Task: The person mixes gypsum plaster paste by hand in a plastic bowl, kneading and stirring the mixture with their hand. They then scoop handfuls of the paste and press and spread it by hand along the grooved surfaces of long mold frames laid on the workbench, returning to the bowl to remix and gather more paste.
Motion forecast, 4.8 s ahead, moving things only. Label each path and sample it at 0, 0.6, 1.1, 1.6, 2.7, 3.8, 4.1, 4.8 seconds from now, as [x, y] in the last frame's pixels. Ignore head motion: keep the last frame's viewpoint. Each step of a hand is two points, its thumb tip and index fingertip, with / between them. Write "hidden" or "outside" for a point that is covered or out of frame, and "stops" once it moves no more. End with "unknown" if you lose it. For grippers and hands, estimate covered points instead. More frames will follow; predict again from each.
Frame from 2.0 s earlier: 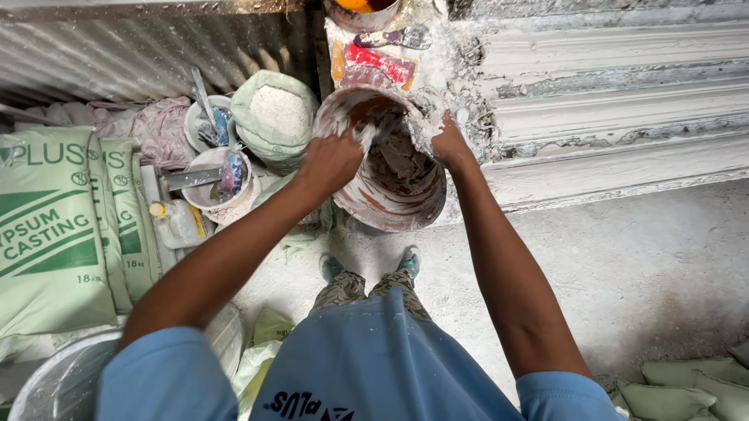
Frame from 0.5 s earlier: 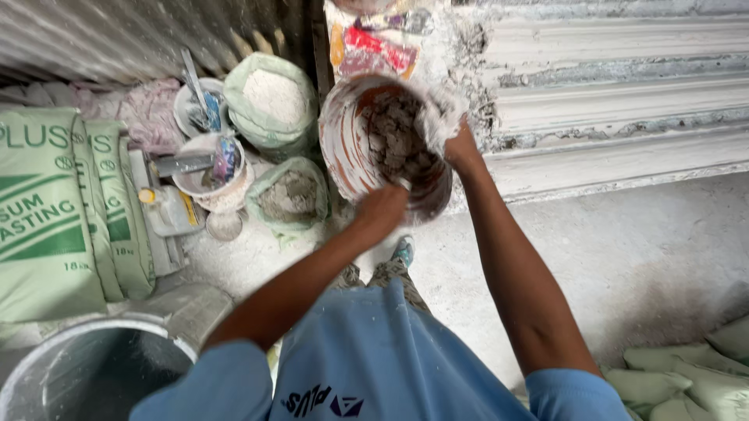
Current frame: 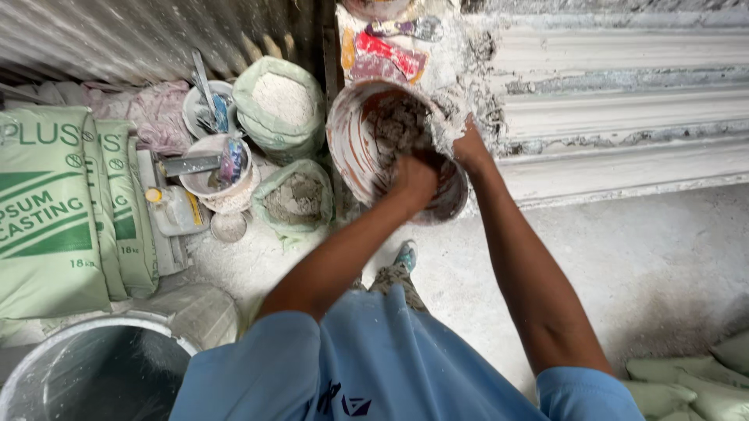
plaster-coated orange plastic bowl: [397, 150] [405, 162] [423, 154] [423, 154] [423, 154] [430, 155] [434, 179] [428, 159]
putty knife with dark plaster-covered handle: [406, 170] [402, 143] [387, 141] [395, 141] [349, 68] [405, 58] stops
left hand: [426, 179]/[424, 178] [378, 169]/[375, 172] [370, 168]/[361, 156] [374, 172]/[368, 169] [341, 80]/[336, 80] [377, 180]/[379, 177] [377, 175]/[383, 165] [380, 162]/[389, 156]
right hand: [428, 113]/[431, 93] [452, 120]/[447, 104] [439, 138]/[434, 93] [416, 162]/[392, 133] [435, 171]/[435, 151] [392, 178]/[393, 167] [416, 182]/[410, 165] [382, 149]/[381, 124]

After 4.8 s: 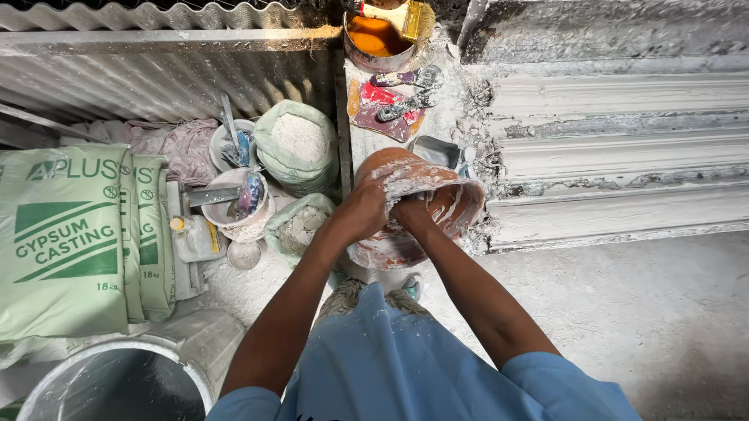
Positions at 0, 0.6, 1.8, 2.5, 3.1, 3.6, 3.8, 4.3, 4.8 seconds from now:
plaster-coated orange plastic bowl: [412, 208] [415, 206] [406, 198] [427, 211] [437, 210] [359, 208] [267, 234] [220, 274] [237, 277]
left hand: [376, 205]/[386, 199] [370, 192]/[373, 188] [363, 185]/[363, 185] [380, 207]/[378, 214] [400, 223]/[402, 226] [308, 231]/[296, 220] [244, 280]/[223, 269] [207, 319]/[193, 313] [223, 317]/[211, 311]
right hand: [382, 190]/[383, 166] [383, 198]/[379, 179] [388, 184]/[385, 169] [425, 204]/[420, 193] [397, 208]/[380, 207] [361, 199]/[351, 191] [334, 209]/[328, 197] [306, 224]/[311, 214] [324, 252]/[328, 245]

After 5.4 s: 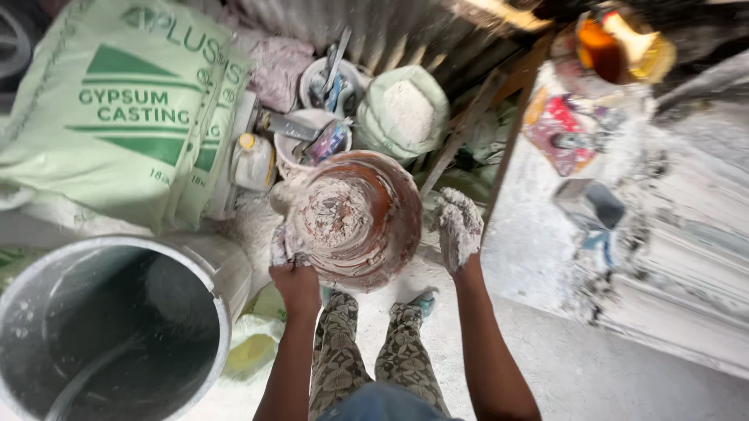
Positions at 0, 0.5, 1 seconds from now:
plaster-coated orange plastic bowl: [349, 220] [537, 260] [567, 261]
left hand: [301, 246]/[295, 231] [480, 233]/[482, 228] [519, 242]/[541, 219]
right hand: [455, 200]/[450, 190] [506, 199]/[506, 193] [480, 253]/[475, 242]

